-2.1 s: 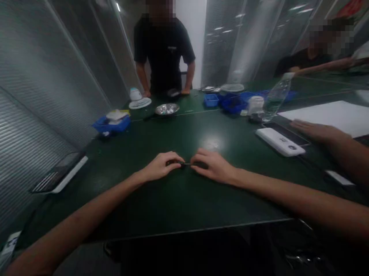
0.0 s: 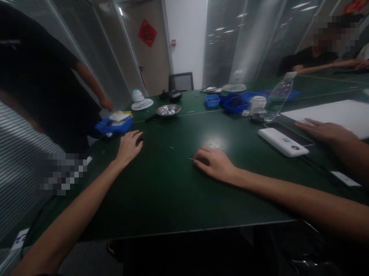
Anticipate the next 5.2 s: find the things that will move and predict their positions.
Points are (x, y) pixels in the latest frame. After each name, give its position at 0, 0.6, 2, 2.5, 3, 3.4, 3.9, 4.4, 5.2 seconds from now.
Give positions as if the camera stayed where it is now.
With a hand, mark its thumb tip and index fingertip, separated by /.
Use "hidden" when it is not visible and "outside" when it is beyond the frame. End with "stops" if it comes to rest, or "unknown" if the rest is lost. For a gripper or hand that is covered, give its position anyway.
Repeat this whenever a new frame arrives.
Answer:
small black plastic casing: (140, 140) (140, 141) (140, 141) (140, 141) (141, 141) (141, 140) (141, 141) (140, 141) (183, 165)
tiny green circuit board: (171, 146) (166, 148) hidden hidden hidden hidden hidden hidden (183, 165)
left hand: (145, 143)/(145, 136) (166, 149)/(167, 148) (142, 140)/(140, 138) (142, 140)/(140, 138) (141, 143)/(144, 140) (140, 144)/(142, 138) (141, 143)/(142, 143) (141, 142)/(141, 142) (170, 153)/(178, 143)

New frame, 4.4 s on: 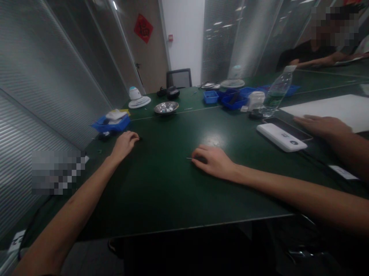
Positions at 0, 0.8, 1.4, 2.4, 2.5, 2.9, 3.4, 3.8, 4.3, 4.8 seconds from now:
small black plastic casing: (137, 139) (182, 163) (181, 162) (184, 165) (185, 165) (183, 161) stops
left hand: (138, 140)/(139, 140) (168, 150)/(176, 141) (182, 166)/(183, 162) (186, 168)/(186, 164) (187, 167)/(187, 165) (182, 164)/(186, 161) stops
right hand: (195, 161)/(194, 158) (195, 163)/(193, 160) (197, 163)/(195, 161) (191, 167)/(189, 165) (191, 168)/(188, 165) (195, 162)/(192, 160) (194, 160)/(192, 158) (194, 161)/(191, 160) (195, 165)/(193, 163) (193, 166)/(191, 164)

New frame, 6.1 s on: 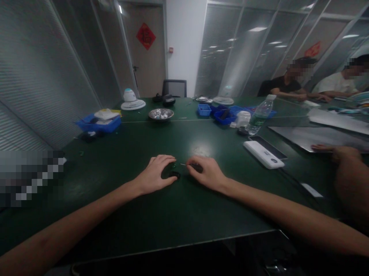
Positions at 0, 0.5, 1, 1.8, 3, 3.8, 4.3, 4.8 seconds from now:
small black plastic casing: (175, 175) (155, 157) (126, 146) (126, 146) (126, 146) (126, 142) (171, 168) (173, 171)
left hand: (176, 179)/(177, 162) (154, 161)/(159, 157) (118, 145)/(123, 140) (120, 143)/(118, 142) (126, 147)/(126, 145) (127, 144)/(128, 144) (169, 170)/(169, 170) (174, 174)/(176, 172)
right hand: (189, 168)/(188, 167) (189, 167)/(188, 166) (188, 168)/(186, 166) (188, 169)/(186, 167) (188, 170)/(185, 168) (187, 171)/(185, 168) (187, 172)/(185, 167) (187, 176)/(183, 172)

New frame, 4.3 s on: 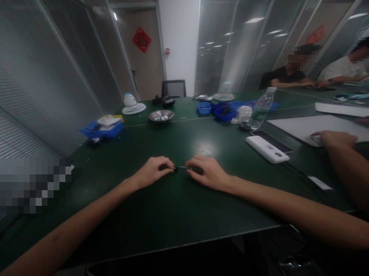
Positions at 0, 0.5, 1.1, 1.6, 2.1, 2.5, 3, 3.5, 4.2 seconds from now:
small black plastic casing: (174, 169) (175, 171) (176, 172) (177, 174) (183, 186) (144, 152) (133, 150) stops
left hand: (171, 171)/(172, 170) (176, 174)/(178, 172) (177, 173)/(179, 174) (179, 177)/(181, 175) (179, 190)/(188, 186) (143, 155)/(147, 150) (129, 150)/(130, 144) (129, 149)/(127, 149) (136, 151)/(136, 148)
right hand: (190, 171)/(187, 167) (190, 175)/(186, 171) (190, 175)/(184, 170) (188, 180)/(182, 174) (191, 165)/(188, 161) (191, 167)/(187, 162) (191, 169)/(186, 163) stops

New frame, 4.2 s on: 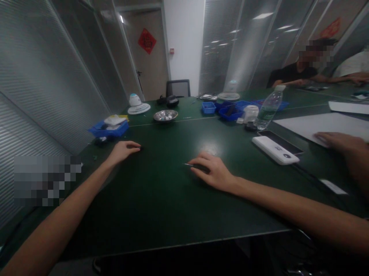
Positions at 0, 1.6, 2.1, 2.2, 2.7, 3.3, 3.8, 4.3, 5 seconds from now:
small screwdriver: (197, 166) (195, 168) (195, 169) (196, 169) (195, 169) (196, 167) (195, 170) (194, 174) (198, 166)
small black plastic casing: (140, 148) (121, 147) (121, 147) (121, 147) (121, 147) (135, 149) (177, 171) (181, 174) (179, 173)
left hand: (140, 150)/(140, 147) (121, 148)/(121, 146) unknown
right hand: (194, 170)/(189, 164) (193, 173)/(189, 167) (193, 173)/(189, 168) (193, 173)/(189, 168) (193, 173)/(189, 168) (193, 171)/(189, 165) (194, 173)/(190, 170) (192, 177)/(187, 173) (196, 169)/(190, 165)

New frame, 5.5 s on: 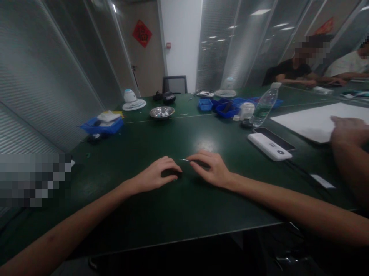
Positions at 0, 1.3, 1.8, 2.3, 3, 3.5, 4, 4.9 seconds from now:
small black plastic casing: (177, 172) (114, 145) stops
left hand: (176, 177)/(182, 173) (119, 148)/(121, 147) (105, 137)/(106, 135) (110, 141)/(109, 139) (114, 142)/(113, 141) (116, 143)/(115, 142) (116, 143)/(114, 142) (115, 146)/(118, 143)

